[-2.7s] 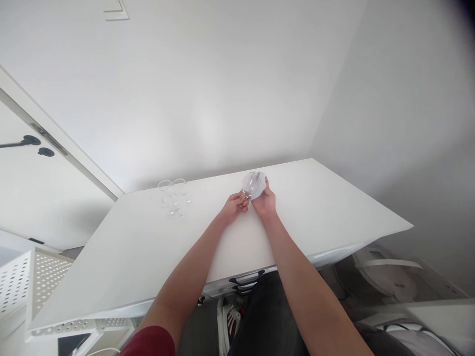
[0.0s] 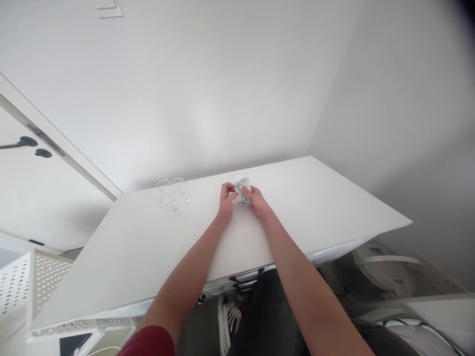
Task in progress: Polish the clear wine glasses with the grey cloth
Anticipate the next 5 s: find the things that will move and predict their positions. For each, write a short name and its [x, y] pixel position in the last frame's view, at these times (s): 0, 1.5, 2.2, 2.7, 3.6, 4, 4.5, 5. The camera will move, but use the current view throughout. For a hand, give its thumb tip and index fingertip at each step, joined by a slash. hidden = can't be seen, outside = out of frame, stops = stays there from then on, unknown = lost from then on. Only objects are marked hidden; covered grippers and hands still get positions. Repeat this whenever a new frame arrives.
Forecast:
grey cloth: [242, 192] [239, 192] [240, 190] [239, 192] [251, 184] [232, 201] [248, 188] [251, 191]
clear wine glass: [240, 187] [229, 187] [228, 186] [231, 184] [226, 187] [221, 186] [230, 184] [227, 188]
left hand: [237, 191]/[233, 189] [223, 183]/[226, 178] [232, 185]/[229, 180] [223, 183]/[233, 181] [222, 182]/[226, 179] [213, 182]/[222, 180] [232, 185]/[232, 182] [236, 188]/[227, 182]
right hand: [242, 187]/[239, 189] [237, 192]/[236, 189] [232, 197]/[237, 191] [236, 194]/[235, 187] [244, 186]/[245, 181] [231, 205]/[229, 203] [243, 189]/[244, 185] [250, 182]/[250, 182]

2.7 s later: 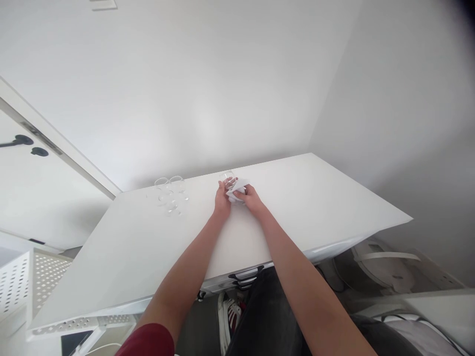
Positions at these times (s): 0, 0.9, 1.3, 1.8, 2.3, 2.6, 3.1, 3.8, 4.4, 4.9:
grey cloth: [237, 190] [250, 182] [230, 199] [246, 186] [250, 188] [249, 191] [250, 190] [247, 191] [249, 191] [235, 197]
clear wine glass: [229, 182] [224, 185] [220, 184] [229, 182] [226, 186] [225, 188] [225, 189] [225, 191] [221, 189] [221, 185]
left hand: [222, 181]/[232, 179] [220, 180]/[225, 177] [211, 180]/[220, 178] [231, 183]/[231, 180] [235, 186]/[225, 180] [240, 188]/[234, 186] [242, 189]/[236, 188] [243, 189]/[237, 188] [237, 187]/[231, 186] [230, 187]/[229, 187]
right hand: [234, 191]/[234, 185] [243, 183]/[244, 179] [230, 203]/[228, 201] [241, 186]/[243, 182] [249, 180]/[249, 179] [251, 178]/[249, 180] [252, 178]/[251, 179] [248, 179]/[241, 179] [250, 182]/[249, 178] [235, 199]/[230, 199]

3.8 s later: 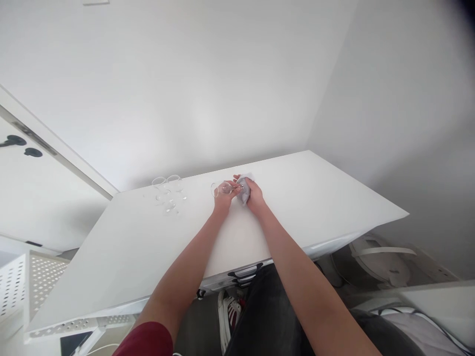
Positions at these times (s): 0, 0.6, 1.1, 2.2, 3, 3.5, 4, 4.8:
grey cloth: [245, 189] [247, 189] [234, 195] [240, 192] [266, 187] [261, 187] [166, 215] [234, 192]
clear wine glass: [223, 189] [219, 187] [219, 184] [242, 173] [270, 167] stops
clear wine glass: [164, 203] [164, 203] [164, 203] [164, 203] [164, 203] [164, 203] [164, 203] [217, 169]
left hand: [241, 188]/[236, 186] [235, 185]/[230, 184] [228, 185]/[227, 185] [224, 189]/[223, 186] [226, 192]/[227, 192] [223, 193]/[225, 194] [223, 193]/[222, 195] [227, 189]/[228, 188]
right hand: [246, 177]/[239, 177] [249, 180]/[248, 176] [234, 197]/[229, 197] [242, 196]/[242, 187] [268, 190]/[268, 180] [262, 191]/[260, 176] [166, 217]/[160, 199] [225, 172]/[227, 176]

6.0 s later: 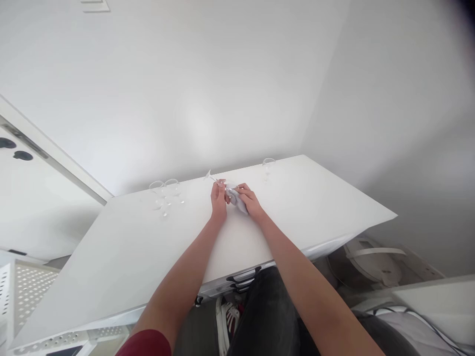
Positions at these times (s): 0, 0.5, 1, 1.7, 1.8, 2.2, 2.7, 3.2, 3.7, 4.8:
grey cloth: [237, 201] [233, 202] [235, 197] [234, 198] [239, 196] [235, 197] [238, 196] [249, 192] [243, 192] [253, 186]
clear wine glass: [225, 187] [224, 186] [224, 187] [225, 186] [224, 186] [228, 184] [227, 185] [225, 186] [228, 184] [243, 187]
left hand: [223, 184]/[227, 183] [219, 184]/[224, 180] [223, 183]/[229, 180] [228, 184]/[232, 182] [228, 185]/[232, 182] [227, 184]/[233, 181] [228, 184]/[230, 178] [225, 185]/[223, 183] [234, 188]/[229, 182] [234, 186]/[247, 198]
right hand: [236, 194]/[232, 194] [229, 200]/[224, 188] [236, 200]/[229, 186] [235, 200]/[228, 186] [238, 197]/[230, 185] [235, 199]/[229, 185] [237, 197]/[231, 186] [250, 190]/[245, 182] [245, 184]/[244, 178] [253, 185]/[255, 173]

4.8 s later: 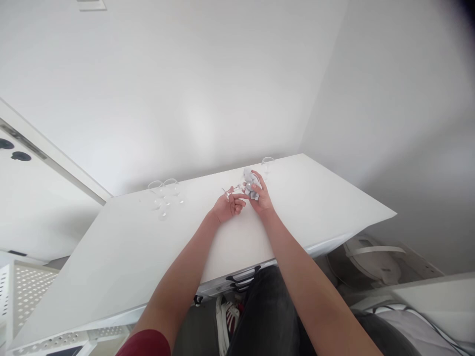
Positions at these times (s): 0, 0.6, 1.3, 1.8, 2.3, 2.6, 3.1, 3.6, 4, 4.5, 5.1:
grey cloth: [252, 185] [247, 185] [235, 183] [244, 189] [245, 185] [247, 185] [244, 187] [247, 186] [252, 185] [240, 180] [255, 185]
clear wine glass: [242, 186] [243, 190] [223, 185] [228, 185] [239, 188] [240, 187] [236, 185] [240, 187] [244, 187] [240, 185] [251, 186]
left hand: [233, 185]/[246, 197] [239, 200]/[246, 202] [231, 185]/[229, 191] [232, 184]/[238, 187] [242, 191]/[248, 203] [240, 191]/[248, 193] [242, 194]/[237, 192] [243, 194]/[249, 199] [243, 195]/[250, 198] [243, 201]/[241, 204] [246, 196]/[247, 196]
right hand: [252, 184]/[253, 172] [253, 188]/[248, 173] [237, 192]/[240, 179] [250, 180]/[248, 186] [254, 179]/[251, 183] [255, 178]/[250, 182] [250, 181]/[245, 180] [253, 179]/[246, 181] [258, 176]/[248, 180] [237, 194]/[234, 190] [262, 178]/[256, 181]

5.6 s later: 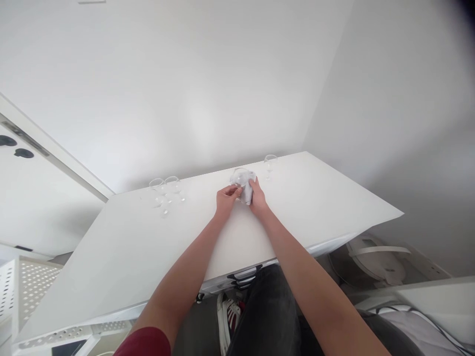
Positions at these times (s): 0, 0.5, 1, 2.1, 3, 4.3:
grey cloth: [246, 186] [238, 189] [240, 192] [242, 199] [240, 196] [245, 192]
clear wine glass: [239, 181] [233, 179] [236, 179] [230, 184] stops
left hand: [242, 189]/[240, 190] [235, 192]/[239, 193] [235, 185]/[228, 191] [226, 183]/[232, 179] [231, 183]/[236, 180] [242, 192]/[232, 179]
right hand: [250, 179]/[249, 178] [235, 192]/[240, 180] [238, 188]/[236, 185] [238, 189]/[235, 195] [239, 188]/[238, 193] [243, 186]/[244, 188]

